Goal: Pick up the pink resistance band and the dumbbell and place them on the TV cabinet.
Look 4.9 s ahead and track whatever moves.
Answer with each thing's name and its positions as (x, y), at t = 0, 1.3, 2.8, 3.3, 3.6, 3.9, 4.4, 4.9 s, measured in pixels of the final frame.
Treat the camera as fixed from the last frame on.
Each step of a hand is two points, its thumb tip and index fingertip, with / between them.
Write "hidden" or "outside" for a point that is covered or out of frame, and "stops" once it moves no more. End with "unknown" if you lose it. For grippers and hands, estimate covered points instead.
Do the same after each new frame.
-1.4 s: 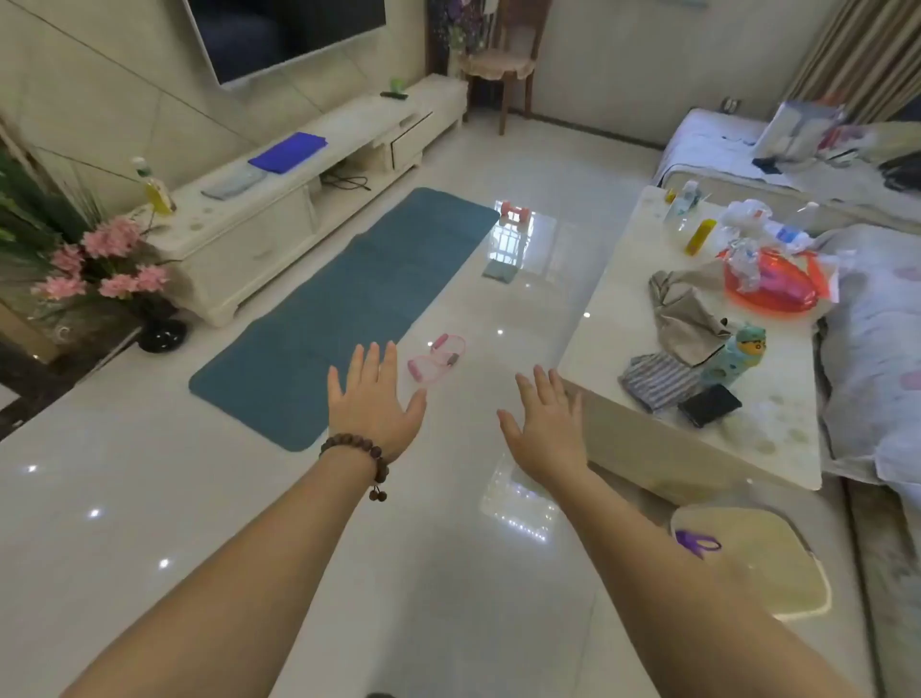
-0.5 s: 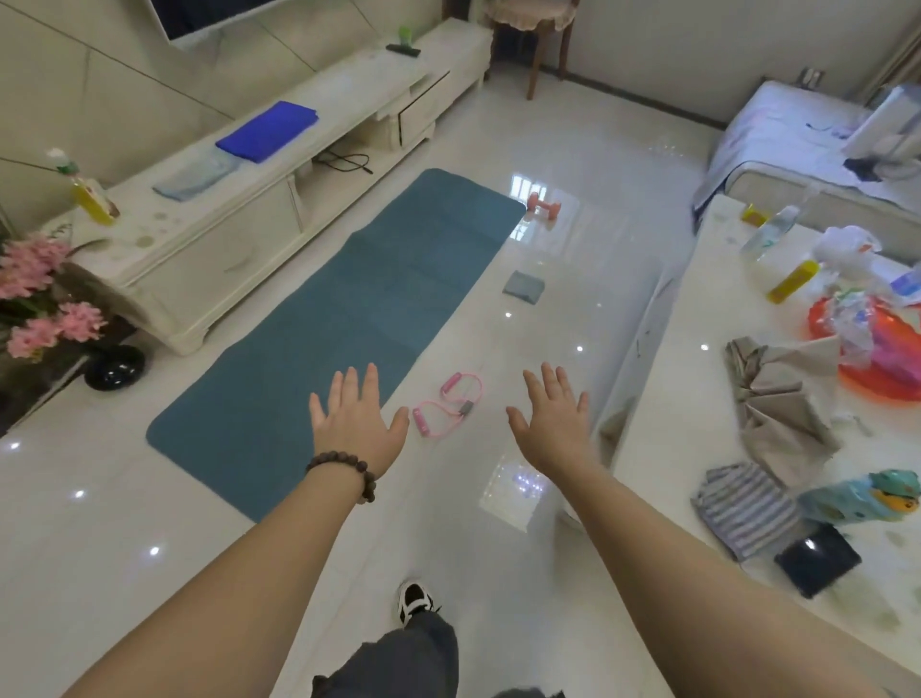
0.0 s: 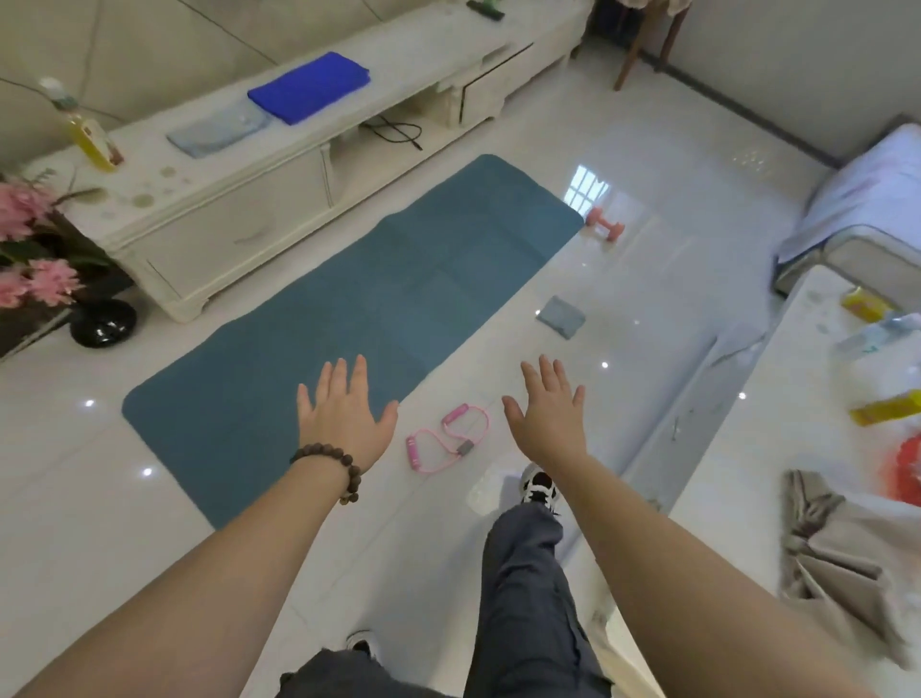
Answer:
pink resistance band: (446, 439) (446, 439) (436, 443) (423, 378) (444, 303) (499, 247) (633, 195) (730, 150)
left hand: (389, 397)/(354, 353) (464, 402)/(449, 393) (423, 442)/(408, 447) (426, 380)/(411, 379) (446, 308)/(427, 302) (493, 248)/(477, 236) (631, 192)/(620, 179) (730, 144)/(722, 132)
right hand: (509, 391)/(528, 358) (479, 377)/(477, 365) (445, 411)/(439, 400) (457, 365)/(452, 352) (494, 301)/(491, 286) (573, 254)/(576, 236) (714, 222)/(721, 205) (798, 174)/(801, 162)

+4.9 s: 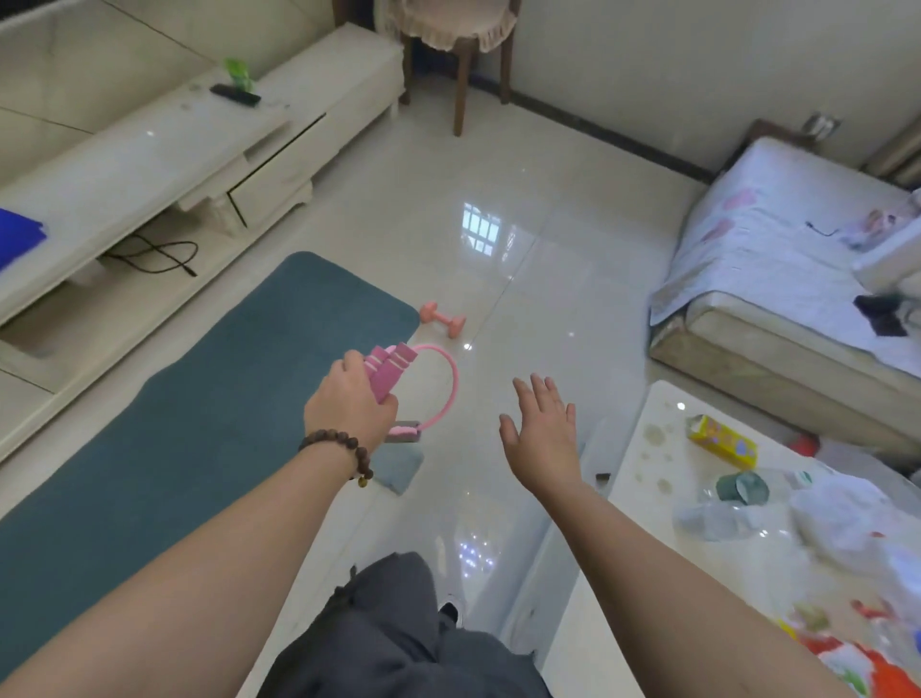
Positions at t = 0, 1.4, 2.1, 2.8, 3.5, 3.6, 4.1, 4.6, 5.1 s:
pink resistance band: (403, 383) (433, 148) (413, 247) (414, 321) (405, 261) (405, 236) (432, 64) (446, 11) outside
pink dumbbell: (442, 319) (442, 319) (442, 319) (437, 317) (438, 264) (439, 239) (478, 99) (487, 44) (432, 12)
left hand: (384, 392)/(366, 377) (426, 187)/(410, 189) (416, 276)/(404, 280) (417, 340)/(406, 346) (404, 286)/(396, 288) (405, 264)/(397, 264) (421, 104)/(410, 105) (430, 49)/(418, 49) (378, 14)/(368, 11)
right hand: (508, 411)/(520, 377) (478, 163)/(464, 156) (445, 256)/(433, 252) (441, 326)/(439, 312) (442, 266)/(442, 263) (445, 243)/(445, 238) (484, 102)/(487, 99) (493, 49)/(497, 47) (437, 17)/(441, 15)

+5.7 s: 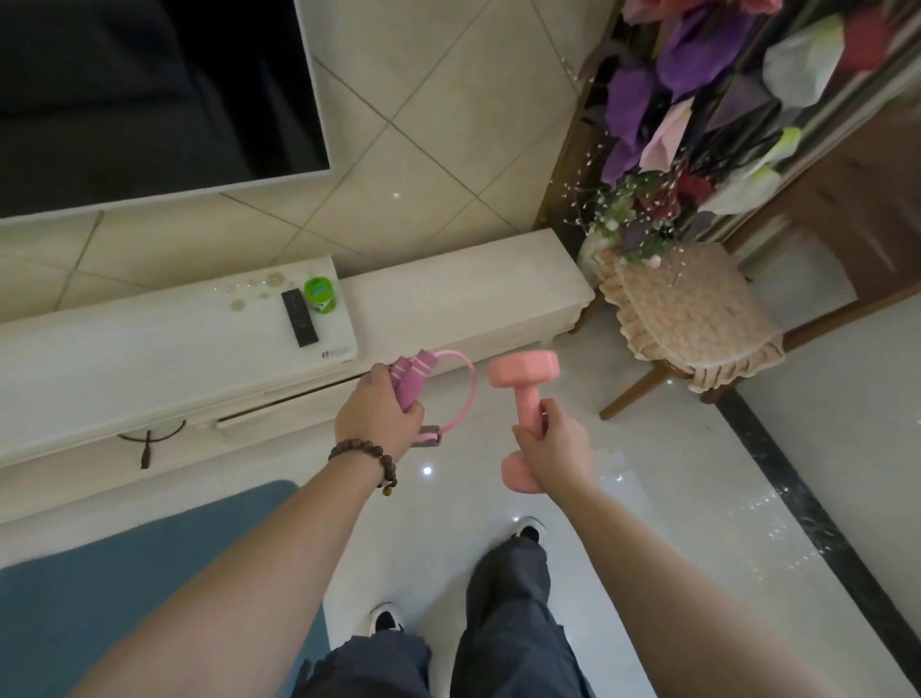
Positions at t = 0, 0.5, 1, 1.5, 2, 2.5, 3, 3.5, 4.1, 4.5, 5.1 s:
pink resistance band: (426, 389) (521, 280) (507, 242) (491, 243) (498, 260) (510, 235) (500, 242) (493, 256) (513, 251) (515, 248) (516, 242)
pink dumbbell: (527, 410) (614, 293) (572, 247) (549, 239) (539, 243) (546, 243) (546, 240) (546, 241) (552, 239) (551, 234) (555, 227)
left hand: (410, 398)/(394, 387) (510, 292)/(495, 284) (498, 253)/(488, 248) (493, 254)/(480, 252) (500, 266)/(489, 264) (512, 239)/(502, 243) (512, 265)/(498, 236) (504, 272)/(504, 265) (525, 268)/(519, 261) (537, 260)/(525, 257) (511, 237)/(496, 221)
right hand: (522, 426)/(532, 423) (612, 307)/(616, 305) (572, 259)/(573, 257) (546, 250)/(549, 250) (538, 252)/(541, 250) (541, 254)/(549, 241) (538, 264)/(548, 239) (542, 265)/(551, 237) (547, 264)/(556, 242) (549, 256)/(554, 235) (527, 240)/(535, 230)

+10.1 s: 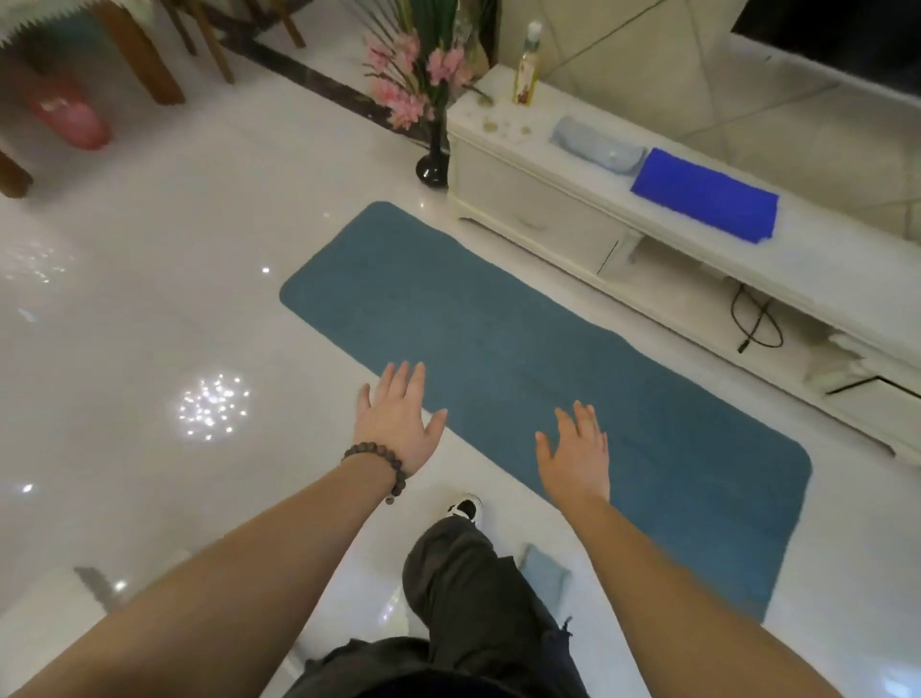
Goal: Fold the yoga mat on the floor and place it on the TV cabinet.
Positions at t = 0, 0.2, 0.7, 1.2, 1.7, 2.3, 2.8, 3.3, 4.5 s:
teal and green yoga mat: (540, 386) (540, 386) (540, 386) (540, 386) (540, 386) (540, 386) (493, 349) (512, 322) (516, 324)
left hand: (441, 401)/(418, 357) (475, 346)/(460, 305) (467, 325)/(463, 293) (443, 362)/(447, 337) (474, 416)/(481, 389) (463, 429)/(476, 417) (477, 403)/(475, 398) (503, 341)/(505, 338) (508, 363)/(519, 345)
right hand: (543, 429)/(562, 405) (559, 402)/(580, 386) (538, 389)/(559, 385) (509, 412)/(527, 409) (509, 429)/(523, 420) (486, 429)/(507, 422) (518, 435)/(516, 424) (555, 389)/(552, 380) (536, 383)/(548, 367)

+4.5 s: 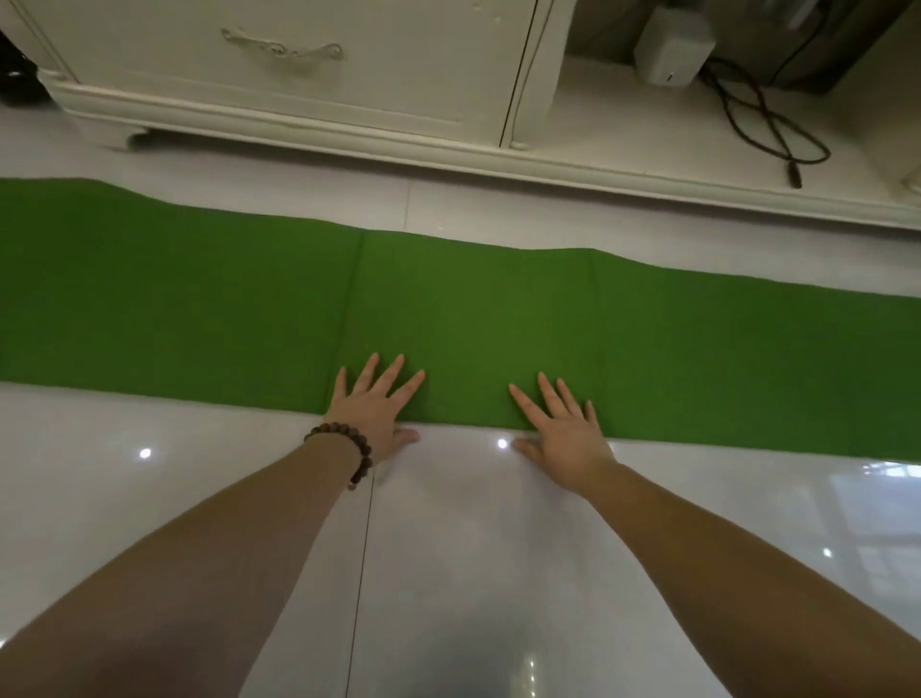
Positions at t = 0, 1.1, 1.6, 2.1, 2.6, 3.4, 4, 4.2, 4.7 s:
teal and green yoga mat: (381, 324) (327, 421) (349, 446) (451, 440) (483, 440) (518, 450) (577, 442) (590, 439) (530, 441)
left hand: (420, 426)/(421, 367) (270, 557)/(357, 482) (419, 579)/(422, 500) (572, 544)/(542, 444) (589, 572)/(543, 445) (632, 563)/(623, 442) (649, 563)/(643, 429) (648, 563)/(643, 429) (641, 562)/(646, 431)
right hand: (512, 435)/(514, 382) (530, 560)/(466, 486) (503, 554)/(511, 494) (706, 521)/(736, 482) (789, 518)/(795, 546) (637, 552)/(635, 502) outside outside (661, 490)/(681, 456)

